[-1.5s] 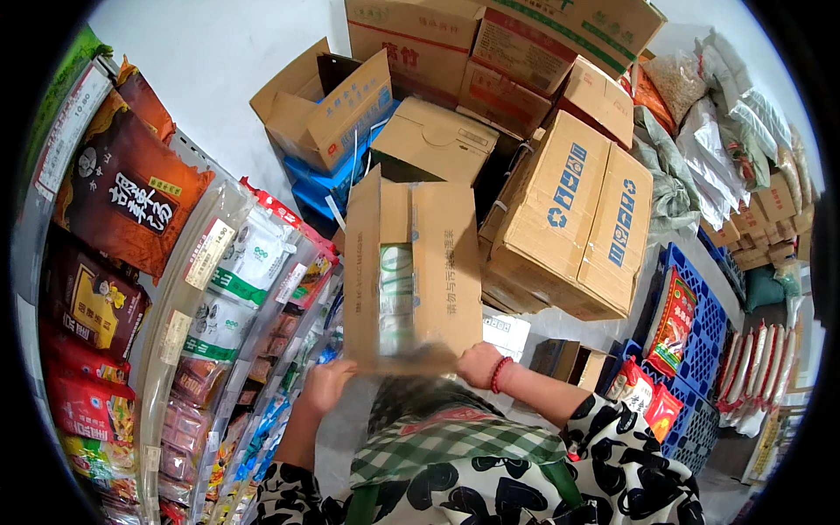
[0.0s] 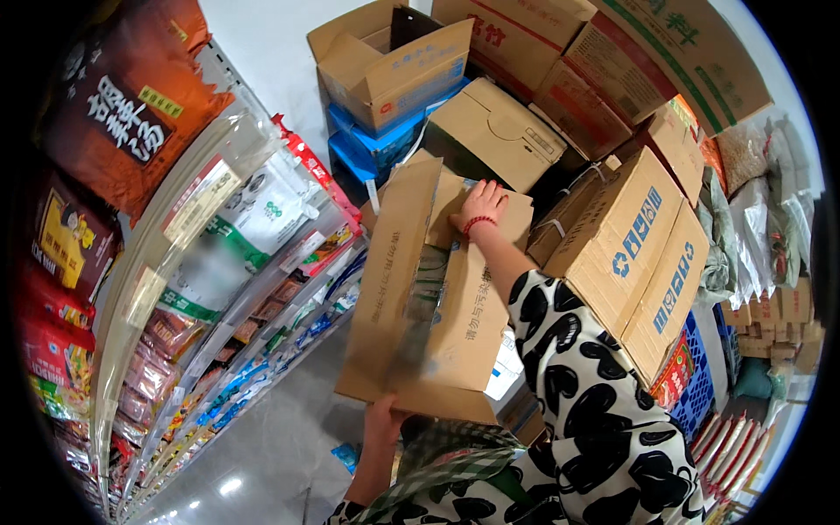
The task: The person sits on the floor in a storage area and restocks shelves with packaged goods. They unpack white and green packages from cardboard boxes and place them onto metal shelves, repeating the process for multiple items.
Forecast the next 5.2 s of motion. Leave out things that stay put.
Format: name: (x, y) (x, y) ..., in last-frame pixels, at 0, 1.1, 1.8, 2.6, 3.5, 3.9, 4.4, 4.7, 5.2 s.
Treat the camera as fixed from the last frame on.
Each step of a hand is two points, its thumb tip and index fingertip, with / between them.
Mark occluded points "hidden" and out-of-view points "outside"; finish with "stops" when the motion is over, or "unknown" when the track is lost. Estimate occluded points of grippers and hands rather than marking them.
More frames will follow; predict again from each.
open cardboard box of green and white packets: (433, 291) (441, 307) (409, 369) (412, 439) (486, 366) (486, 366) (486, 366) (456, 390) (443, 413)
left hand: (394, 399)/(394, 384) (367, 403)/(364, 384) (305, 448)/(309, 428) (329, 454)/(334, 443) (397, 426)/(399, 417) (400, 439)/(401, 431) (395, 448)/(398, 442) (409, 429)/(407, 425) (415, 424)/(417, 417)
right hand: (456, 214)/(488, 179) (544, 237)/(539, 239) (542, 381)/(532, 366) (520, 474)/(515, 468) (488, 424)/(509, 406) (470, 401)/(482, 382) (475, 381)/(492, 369) (467, 421)/(474, 411) (447, 434)/(447, 421)

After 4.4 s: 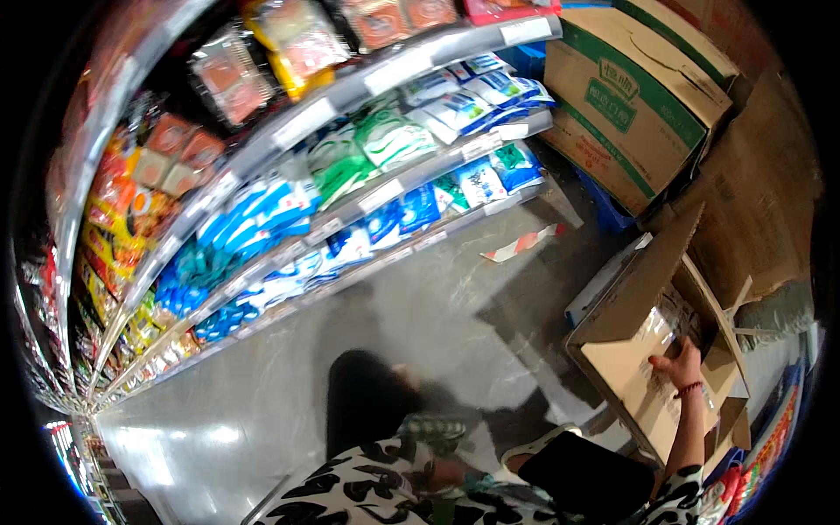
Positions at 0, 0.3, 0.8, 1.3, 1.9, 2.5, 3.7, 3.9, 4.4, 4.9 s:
open cardboard box of green and white packets: (656, 341) (648, 354) (634, 382) (645, 366) (648, 358) (651, 368) (656, 375) stops
left hand: (456, 469)/(464, 462) (504, 441)/(501, 433) (557, 420)/(566, 404) (543, 409)/(556, 393) (566, 399)/(591, 373) (578, 405)/(591, 380) (647, 369)/(660, 339) (653, 371)/(666, 343) (656, 372)/(668, 348) (648, 371)/(657, 350)
right hand: (653, 360)/(679, 344) (658, 421)/(675, 400) (587, 457)/(603, 428) (579, 437)/(592, 420) (649, 420)/(683, 422) (656, 423)/(687, 411) (672, 370)/(675, 388) (674, 371)/(681, 378) (698, 352)/(707, 345) (676, 351)/(684, 341)

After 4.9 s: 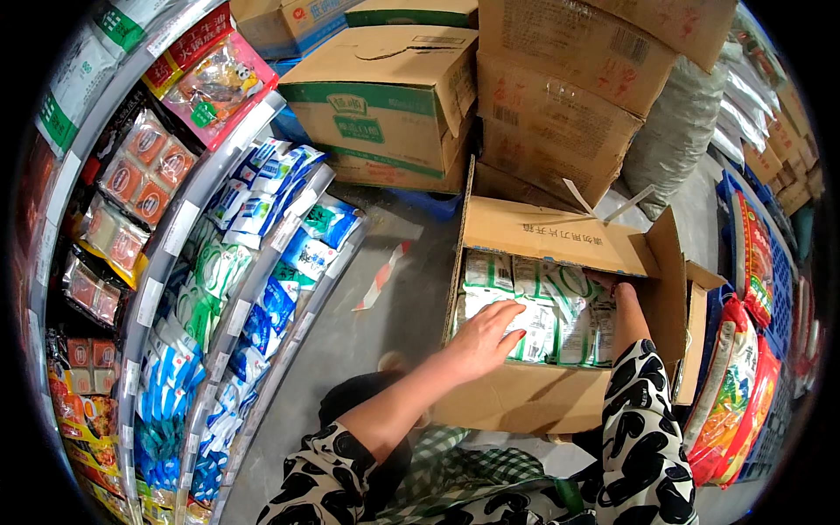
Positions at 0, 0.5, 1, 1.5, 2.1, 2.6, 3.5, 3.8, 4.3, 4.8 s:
pair of green and white packets: (571, 289) (544, 288) (532, 313) (543, 340) (552, 333) (574, 330) (527, 343) (469, 365) (246, 317) hidden
left hand: (506, 334)/(506, 310) (513, 324)/(514, 304) (512, 322)/(511, 298) (531, 380)/(541, 358) (517, 349)/(530, 336) (555, 357)/(565, 338) (529, 362)/(537, 336) (464, 395)/(459, 349) (236, 324)/(231, 301) (168, 285)/(162, 277)
right hand: (565, 274)/(570, 259) (561, 289)/(581, 292) (553, 309)/(593, 291) (578, 344)/(604, 291) (616, 306)/(619, 299) (618, 331)/(616, 303) (560, 352)/(547, 326) (493, 400)/(493, 337) (358, 381)/(359, 334) (387, 390)/(385, 364)

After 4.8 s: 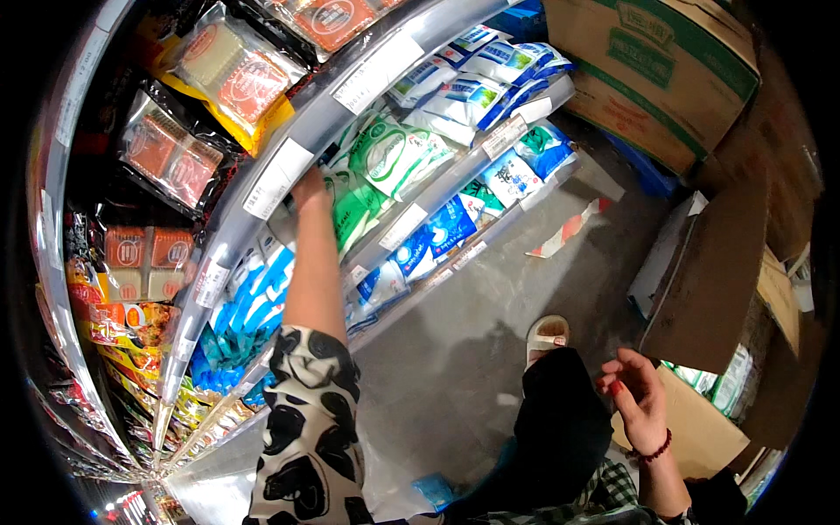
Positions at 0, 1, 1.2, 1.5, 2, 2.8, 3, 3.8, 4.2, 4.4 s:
pair of green and white packets: hidden (721, 370) (724, 372) (727, 361) (763, 379) (784, 383) (786, 348) (772, 323) (459, 227) (388, 187)
left hand: (323, 150)/(314, 139) (691, 426)/(704, 404) (706, 432)/(721, 410) (709, 430)/(721, 411) (743, 411)/(753, 361) (771, 373)/(766, 349) (772, 351)/(765, 336) (765, 346)/(763, 311) (442, 229)/(444, 213) (362, 182)/(371, 174)
right hand: (615, 390)/(621, 356) (729, 364)/(739, 372) (720, 370)/(745, 368) (722, 376)/(743, 366) (767, 385)/(767, 371) unknown

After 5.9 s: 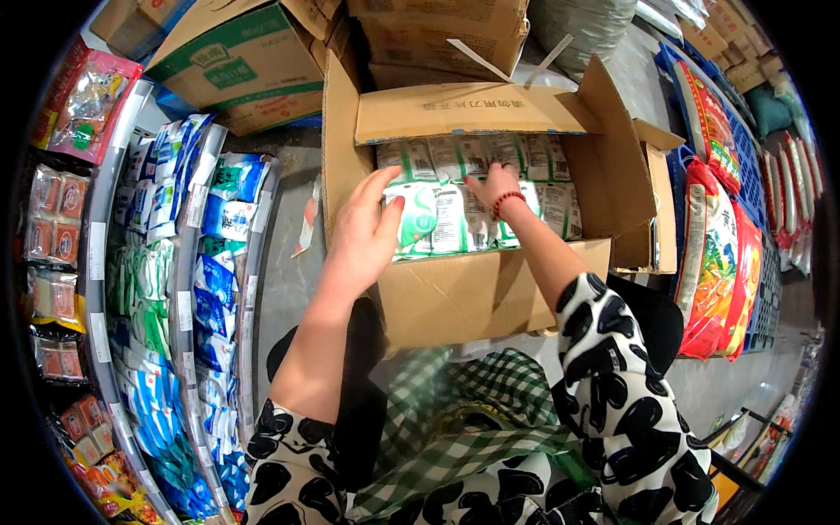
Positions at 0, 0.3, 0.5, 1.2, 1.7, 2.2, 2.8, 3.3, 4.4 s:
green and white packet: (459, 157) (463, 161) (460, 171) (413, 167) (407, 177) (411, 174) (409, 164) (412, 169) (297, 253)
green and white packet: hidden hidden hidden hidden hidden hidden (498, 155) (557, 191) (318, 260)
left hand: (407, 203)/(402, 176) (418, 191)/(414, 162) (410, 183)/(395, 163) (391, 173)/(406, 162) (406, 187)/(414, 167) (402, 181)/(413, 163) (410, 188)/(415, 163) (412, 193)/(424, 169) (242, 280)/(209, 248)
right hand: (470, 182)/(494, 167) (464, 156)/(479, 159) (472, 155)/(471, 156) (462, 194)/(459, 180) (450, 204)/(454, 185) (452, 196)/(455, 182) (470, 194)/(474, 178) (570, 179)/(561, 149) (366, 255)/(335, 211)

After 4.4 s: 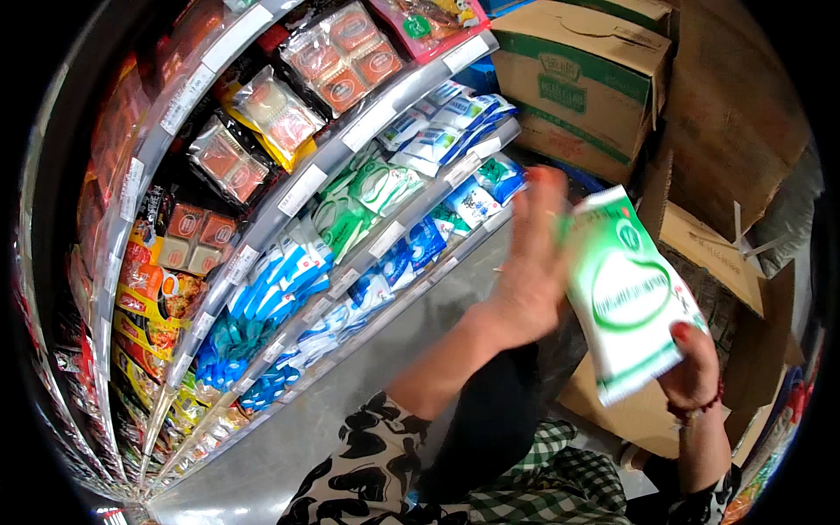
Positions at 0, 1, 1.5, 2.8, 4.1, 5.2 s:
pair of green and white packets: hidden hidden hidden (657, 272) (669, 365) (415, 323)
left hand: (576, 278)/(581, 237) (327, 150)/(329, 149) (634, 399)/(650, 382) (654, 255)/(660, 257) (653, 412)/(686, 328) (423, 342)/(410, 291)
right hand: (681, 325)/(650, 279) (516, 350)/(525, 318) (674, 387)/(664, 393) (689, 290)/(680, 291) (714, 334)/(713, 312) (415, 308)/(415, 290)

